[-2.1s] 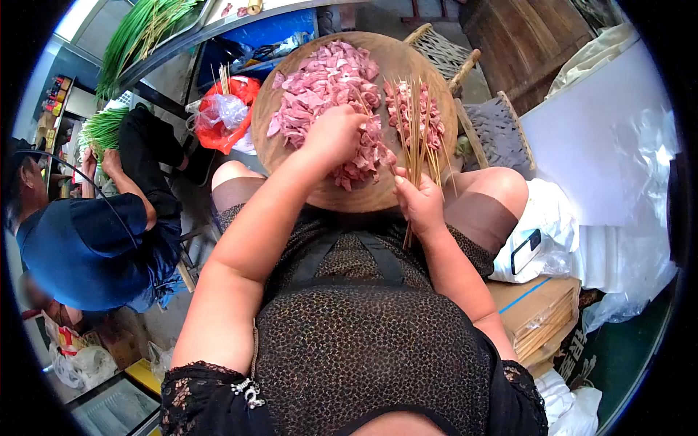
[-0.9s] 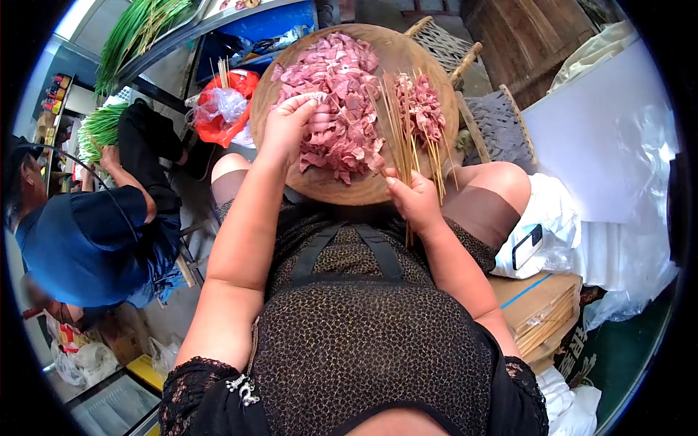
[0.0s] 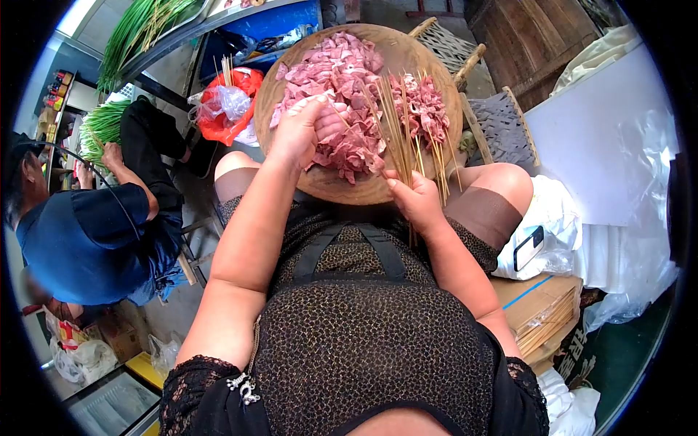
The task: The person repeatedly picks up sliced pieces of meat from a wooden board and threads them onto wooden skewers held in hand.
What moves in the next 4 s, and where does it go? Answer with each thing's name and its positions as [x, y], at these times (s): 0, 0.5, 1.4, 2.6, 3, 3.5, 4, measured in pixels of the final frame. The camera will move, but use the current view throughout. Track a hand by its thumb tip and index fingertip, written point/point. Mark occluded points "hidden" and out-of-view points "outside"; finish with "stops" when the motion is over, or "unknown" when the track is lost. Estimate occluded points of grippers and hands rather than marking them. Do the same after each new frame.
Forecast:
bundle of wooden skewers: [401, 150] [404, 152] [409, 151] [410, 145] [413, 144] [387, 150] [388, 154]
wooden skewer with meat: [372, 155] [373, 156] [377, 156] [380, 149] [384, 147] [359, 159] [358, 159]
slice of raw meat: [330, 104] [335, 105] [358, 126] [373, 142] hidden hidden hidden
slice of raw meat: hidden hidden hidden hidden [328, 98] [300, 83] [306, 92]
left hand: [322, 97]/[331, 101] [327, 101]/[333, 100] [355, 122]/[361, 124] [354, 96]/[369, 93] [336, 99]/[332, 99] [300, 83]/[309, 81] [303, 91]/[309, 89]

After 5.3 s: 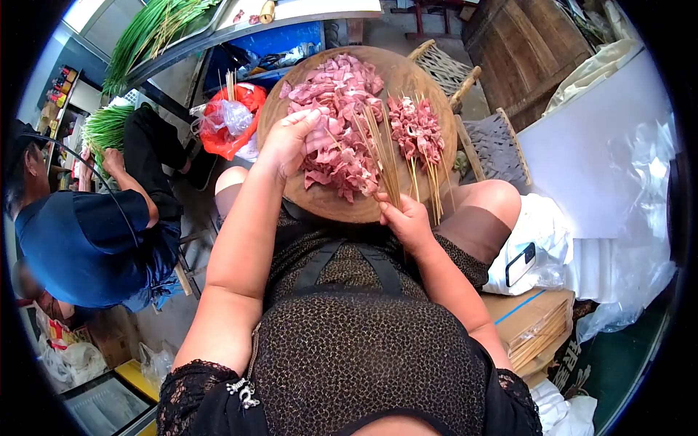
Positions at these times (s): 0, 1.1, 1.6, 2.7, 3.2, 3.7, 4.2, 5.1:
bundle of wooden skewers: [388, 172] [414, 170] [419, 168] [416, 168] [396, 171] [406, 167] [395, 170] [454, 137]
wooden skewer with meat: [361, 177] [385, 169] [394, 167] [390, 171] [368, 176] [376, 165] [370, 164] [426, 145]
slice of raw meat: hidden hidden hidden [332, 128] [324, 109] [338, 100] [347, 109] hidden
left hand: [317, 113]/[325, 113] [328, 107]/[336, 103] [337, 162]/[329, 157] [326, 135]/[327, 128] [320, 110]/[326, 101] [334, 106]/[337, 91] [344, 106]/[354, 106] [338, 100]/[339, 94]
right hand: [382, 205]/[376, 198] [399, 191]/[395, 183] [405, 189]/[401, 182] [401, 193]/[397, 186] [388, 201]/[383, 196] [391, 194]/[388, 187] [384, 198]/[380, 188] [438, 157]/[437, 146]

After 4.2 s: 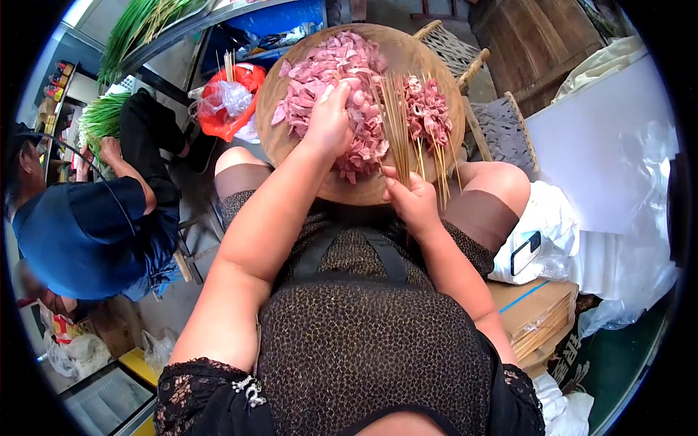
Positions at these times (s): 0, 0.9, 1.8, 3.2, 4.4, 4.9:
bundle of wooden skewers: [400, 150] [464, 118] [459, 120] [401, 156] stops
wooden skewer with meat: [374, 144] [434, 125] hidden hidden hidden hidden
slice of raw meat: hidden hidden [330, 98] [327, 106] [339, 105] [344, 111]
left hand: [347, 82]/[357, 83] [340, 76]/[341, 70] [332, 97]/[334, 100] [327, 106]/[330, 99] [329, 97]/[342, 98] [334, 105]/[347, 103]
right hand: [389, 180]/[384, 169] [447, 139]/[445, 127] [445, 156]/[434, 155] [393, 187]/[394, 181] stops

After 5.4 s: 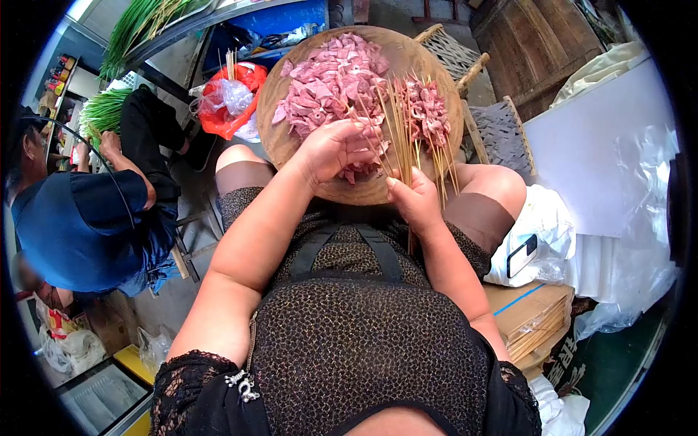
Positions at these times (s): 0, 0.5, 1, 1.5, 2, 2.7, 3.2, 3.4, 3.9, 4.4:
wooden skewer with meat: [374, 150] [383, 139] [384, 139] [361, 149] [363, 151] [378, 151] [382, 139] [371, 146] [363, 149] [364, 148]
slice of raw meat: [361, 128] [390, 155] hidden hidden hidden hidden hidden hidden hidden hidden
slice of raw meat: hidden hidden [339, 106] [320, 100] [328, 104] [370, 134] hidden hidden hidden hidden
slice of raw meat: hidden hidden hidden hidden hidden hidden [329, 86] [321, 87] [328, 93] [337, 102]
left hand: [358, 124]/[371, 127] [385, 151]/[393, 152] [340, 110]/[339, 107] [317, 93]/[324, 91] [324, 100]/[331, 97] [364, 125]/[373, 124] [324, 87]/[324, 84] [319, 88]/[324, 83] [324, 90]/[329, 87] [334, 98]/[338, 95]

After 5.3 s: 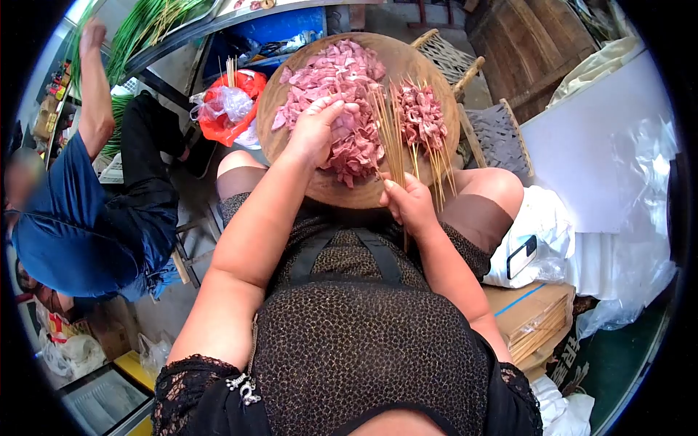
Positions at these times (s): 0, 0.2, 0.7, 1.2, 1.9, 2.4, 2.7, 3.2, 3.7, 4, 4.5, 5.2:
bundle of wooden skewers: [395, 159] [392, 158] [394, 158] [411, 156] [412, 159] [411, 157] [391, 160] [389, 161] [392, 161] [392, 161] [400, 159] [439, 138]
wooden skewer with meat: [365, 155] [367, 154] [373, 161] [388, 152] [388, 153] [386, 151] [362, 155] [359, 156] [359, 154] [360, 155] [371, 152] [422, 128]
slice of raw meat: [341, 107] [344, 108] [359, 124] hidden hidden hidden hidden hidden hidden hidden hidden hidden
slice of raw meat: hidden hidden hidden hidden [315, 121] [345, 130] [310, 102] [306, 97] [309, 99] [316, 102] [339, 113] hidden
left hand: [341, 103]/[346, 99] [338, 104]/[346, 96] [354, 110]/[360, 107] [364, 110]/[369, 106] [317, 120]/[322, 119] [347, 129]/[353, 130] [307, 102]/[314, 96] [303, 95]/[309, 94] [306, 98]/[313, 97] [315, 100]/[322, 100] [338, 110]/[345, 111] [324, 106]/[328, 100]
right hand: [388, 182]/[383, 177] [385, 179]/[379, 174] [384, 182]/[380, 176] [399, 175]/[396, 169] [401, 177]/[396, 171] [400, 176]/[395, 170] [385, 186]/[379, 180] [383, 188]/[378, 182] [386, 188]/[380, 182] [386, 187]/[381, 181] [391, 182]/[385, 176] [431, 156]/[428, 149]

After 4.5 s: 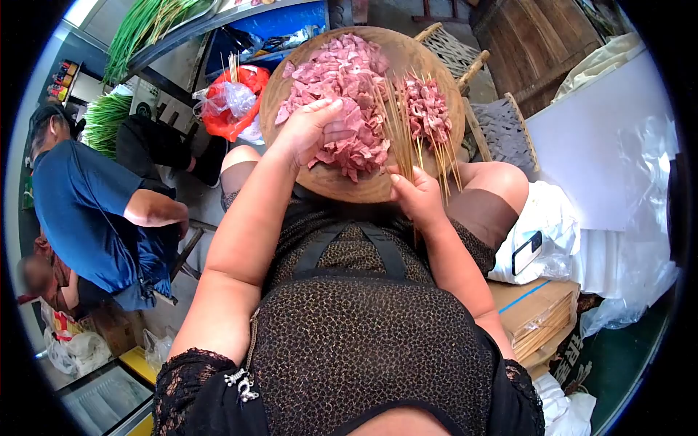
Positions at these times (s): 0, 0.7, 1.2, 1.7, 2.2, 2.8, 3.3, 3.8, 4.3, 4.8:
bundle of wooden skewers: [404, 153] [444, 132] [461, 136] [400, 157] [395, 154] [393, 154] [388, 152] [404, 144] [398, 142] [388, 141]
wooden skewer with meat: [374, 146] [426, 122] hidden hidden hidden hidden hidden hidden hidden hidden
wooden skewer with meat: hidden hidden hidden [373, 145] [357, 145] [357, 147] [357, 146] [379, 128] [373, 132] [361, 132]
slice of raw meat: hidden hidden [365, 96] [335, 101] [317, 100] [319, 96] [326, 101] hidden hidden hidden
slice of raw meat: hidden hidden hidden hidden hidden hidden hidden [324, 86] [320, 71] [321, 67]
left hand: [341, 103]/[348, 105] [326, 100]/[331, 94] [367, 104]/[361, 92] [335, 104]/[333, 97] [310, 95]/[326, 96] [311, 92]/[324, 93] [319, 98]/[330, 96] [326, 88]/[326, 87] [317, 72]/[324, 75] [317, 66]/[325, 61]
right hand: [394, 176]/[388, 170] [435, 150]/[432, 143] [453, 158]/[443, 157] [400, 176]/[391, 179] [384, 179]/[383, 175] [380, 177]/[379, 172] [376, 176]/[375, 172] [388, 163]/[387, 160] [384, 160]/[383, 157] [376, 159]/[375, 155]

